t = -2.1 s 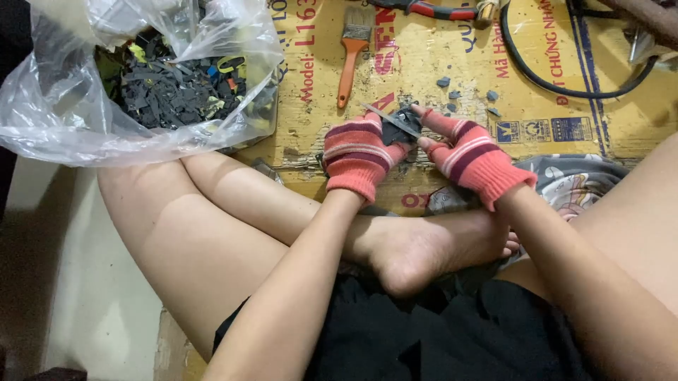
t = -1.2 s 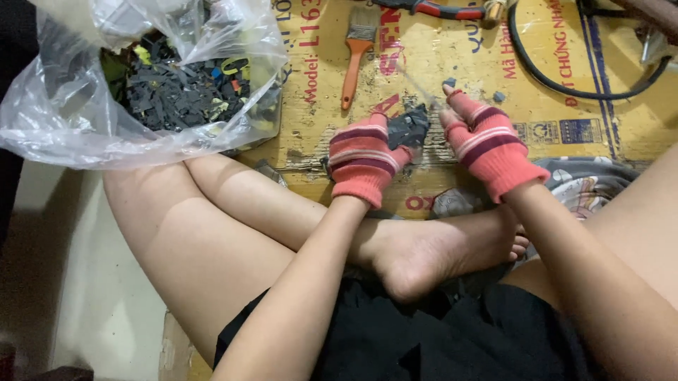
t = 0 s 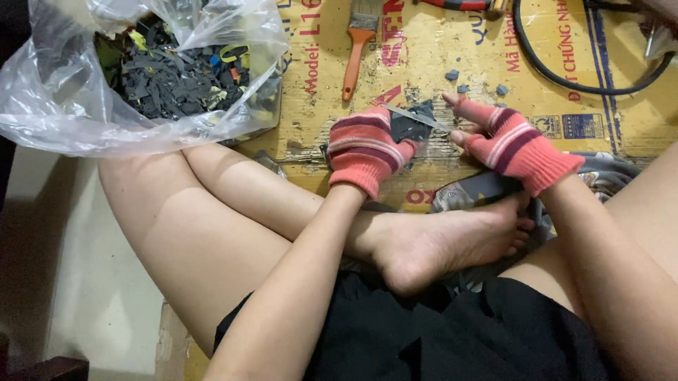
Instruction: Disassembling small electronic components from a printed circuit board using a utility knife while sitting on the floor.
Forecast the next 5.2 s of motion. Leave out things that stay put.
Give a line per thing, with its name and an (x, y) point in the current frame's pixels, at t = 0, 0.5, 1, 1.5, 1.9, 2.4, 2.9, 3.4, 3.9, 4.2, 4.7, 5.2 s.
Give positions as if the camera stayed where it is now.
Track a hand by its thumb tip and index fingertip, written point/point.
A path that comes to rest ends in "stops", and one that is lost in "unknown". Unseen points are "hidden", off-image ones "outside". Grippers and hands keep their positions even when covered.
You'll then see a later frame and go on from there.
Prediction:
knife with yellow handle: (434, 125) (428, 116) (418, 109) (454, 68) (503, 78) (501, 65) (506, 58) (443, 87) (427, 92) (426, 89) (424, 91) (426, 95)
left hand: (412, 141)/(386, 128) (416, 138)/(392, 117) (413, 136)/(387, 119) (423, 135)/(397, 90) (422, 141)/(387, 123) (416, 145)/(387, 118) (414, 143)/(388, 116) (423, 154)/(383, 91) (426, 160)/(413, 79) (425, 160)/(415, 78) (423, 152)/(412, 84) (420, 151)/(414, 86)
right hand: (454, 138)/(451, 102) (444, 129)/(440, 94) (439, 125)/(430, 102) (470, 95)/(459, 74) (514, 96)/(518, 96) (502, 109)/(504, 98) (498, 75)/(499, 86) (456, 92)/(450, 101) (441, 86)/(445, 101) (433, 83)/(440, 100) (434, 86)/(443, 104) (436, 90)/(447, 108)

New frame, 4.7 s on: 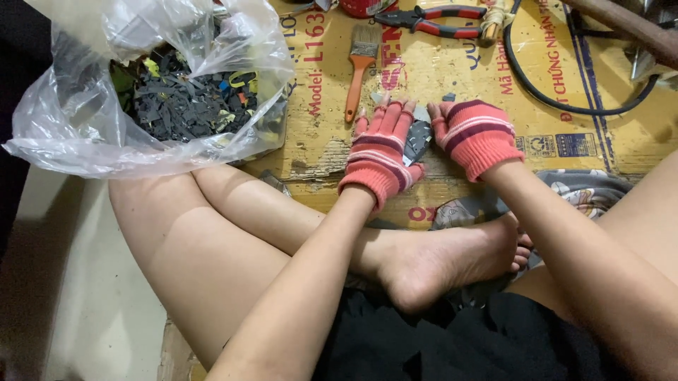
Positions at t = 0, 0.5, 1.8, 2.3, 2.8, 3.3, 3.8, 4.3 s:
knife with yellow handle: (423, 114) (425, 119) (423, 120) (425, 123) (426, 128) (440, 114) (426, 113) (425, 114)
left hand: (424, 172)/(412, 108) (421, 171)/(413, 111) (420, 173)/(405, 108) (424, 173)/(405, 116) (425, 174)/(407, 120) (422, 173)/(408, 90) (415, 162)/(394, 107) (423, 156)/(414, 101)
right hand: (432, 110)/(441, 127) (434, 114)/(445, 130) (434, 117)/(446, 132) (440, 116)/(448, 133) (439, 120)/(449, 138) (431, 116)/(446, 120) (440, 114)/(445, 122) (434, 115)/(439, 123)

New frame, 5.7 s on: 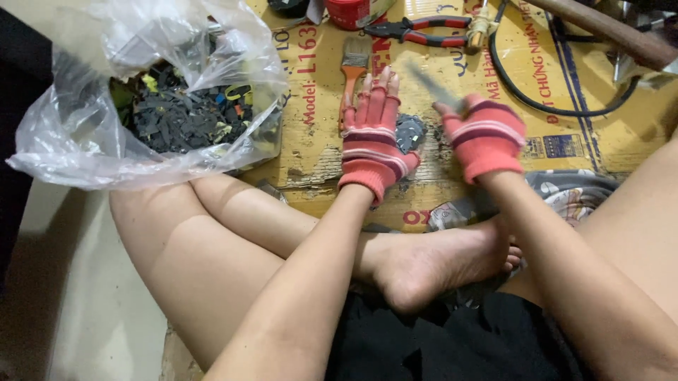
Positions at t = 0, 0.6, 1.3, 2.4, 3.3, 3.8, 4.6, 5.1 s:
knife with yellow handle: (443, 96) (407, 119) (410, 125) (414, 126) (415, 110) (376, 124) (374, 131) (380, 138)
grey coated circuit board module: (406, 140) (398, 149) (401, 151) (400, 156) (395, 163) (392, 172) (393, 173) (398, 176)
left hand: (421, 149)/(395, 77) (410, 169)/(392, 109) (406, 171)/(393, 120) (413, 169)/(396, 92) (420, 169)/(351, 129) (405, 163)/(361, 109) (396, 163)/(364, 129) (394, 150)/(366, 127)
right hand: (436, 106)/(453, 117) (417, 119)/(422, 124) (423, 124)/(430, 133) (420, 134)/(437, 141) (422, 110)/(430, 113) (382, 119)/(392, 125) (384, 124)/(393, 137) (391, 131)/(400, 149)

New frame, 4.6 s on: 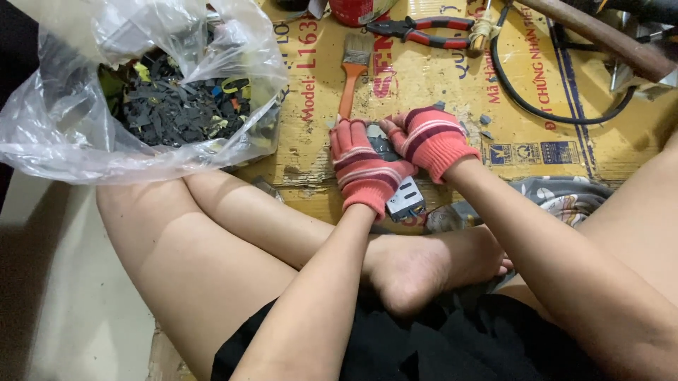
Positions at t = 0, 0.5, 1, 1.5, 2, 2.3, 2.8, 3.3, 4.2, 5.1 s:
knife with yellow handle: (375, 131) (381, 139) (477, 70) (415, 122) (417, 129) (416, 130) (415, 134) (419, 134) (468, 112) (419, 115)
grey coated circuit board module: (394, 175) (399, 177) (393, 166) (411, 165) (411, 166) (409, 163) (409, 164) (409, 165) (404, 166) (411, 161)
left hand: (398, 164)/(366, 128) (396, 151)/(368, 127) (416, 181)/(364, 163) (425, 186)/(386, 132) (423, 189)/(408, 116) (422, 183)/(405, 120) (418, 180)/(404, 125) (416, 180)/(407, 134) (402, 157)/(383, 154) (433, 170)/(383, 111)
right hand: (386, 124)/(394, 137) (392, 131)/(401, 150) (480, 83)/(476, 114) (435, 126)/(432, 127) (430, 134)/(435, 144) (428, 130)/(432, 146) (427, 134)/(435, 150) (427, 141)/(436, 160) (469, 132)/(477, 139) (436, 116)/(434, 124)

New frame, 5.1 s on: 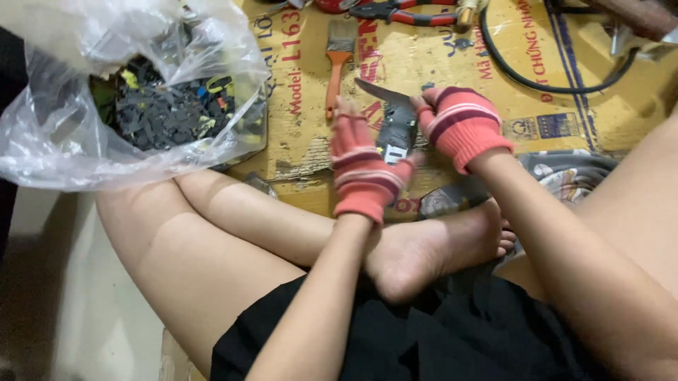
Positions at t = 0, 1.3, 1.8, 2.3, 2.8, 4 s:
knife with yellow handle: (400, 101) (390, 128) (411, 106) (397, 123) (398, 129) (346, 116)
grey coated circuit board module: (394, 148) (392, 153) (390, 153) (393, 153) (393, 153) (350, 148)
left hand: (416, 156)/(360, 100) (400, 166)/(377, 125) (401, 169)/(361, 101) (404, 170)/(377, 100) (402, 171)/(383, 119) (271, 177)/(255, 119)
right hand: (417, 101)/(418, 108) (405, 136)/(415, 140) (402, 113)/(418, 123) (411, 125)/(422, 138) (412, 130)/(421, 143) (345, 121)/(372, 124)

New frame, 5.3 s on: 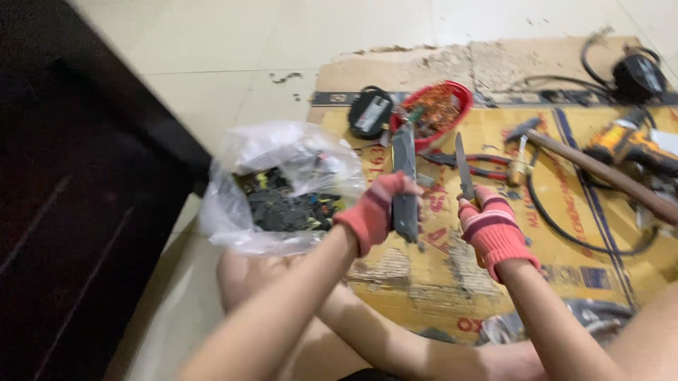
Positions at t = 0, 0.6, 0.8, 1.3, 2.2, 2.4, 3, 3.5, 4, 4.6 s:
knife with yellow handle: (466, 184) (293, 177) (308, 172) (350, 154) (261, 181) (275, 171) (302, 174) (316, 173) (394, 169) (488, 241)
grey coated circuit board module: (404, 182) (181, 153) (176, 151) (217, 118) (243, 153) (265, 151) (307, 156) (321, 151) (370, 208) (437, 264)
left hand: (416, 188)/(421, 194) (162, 184)/(165, 147) (161, 189)/(162, 129) (190, 146)/(209, 93) (217, 181)/(214, 132) (171, 159)/(167, 119) (241, 198)/(228, 165) (270, 216)/(251, 187) (300, 240)/(275, 215) (443, 268)/(412, 241)
right hand: (458, 202)/(460, 198) (293, 192)/(299, 186) (311, 187)/(312, 185) (352, 165)/(341, 173) (269, 187)/(282, 156) (284, 170)/(291, 154) (311, 180)/(317, 162) (322, 182)/(321, 159) (402, 183)/(399, 173) (493, 251)/(494, 251)

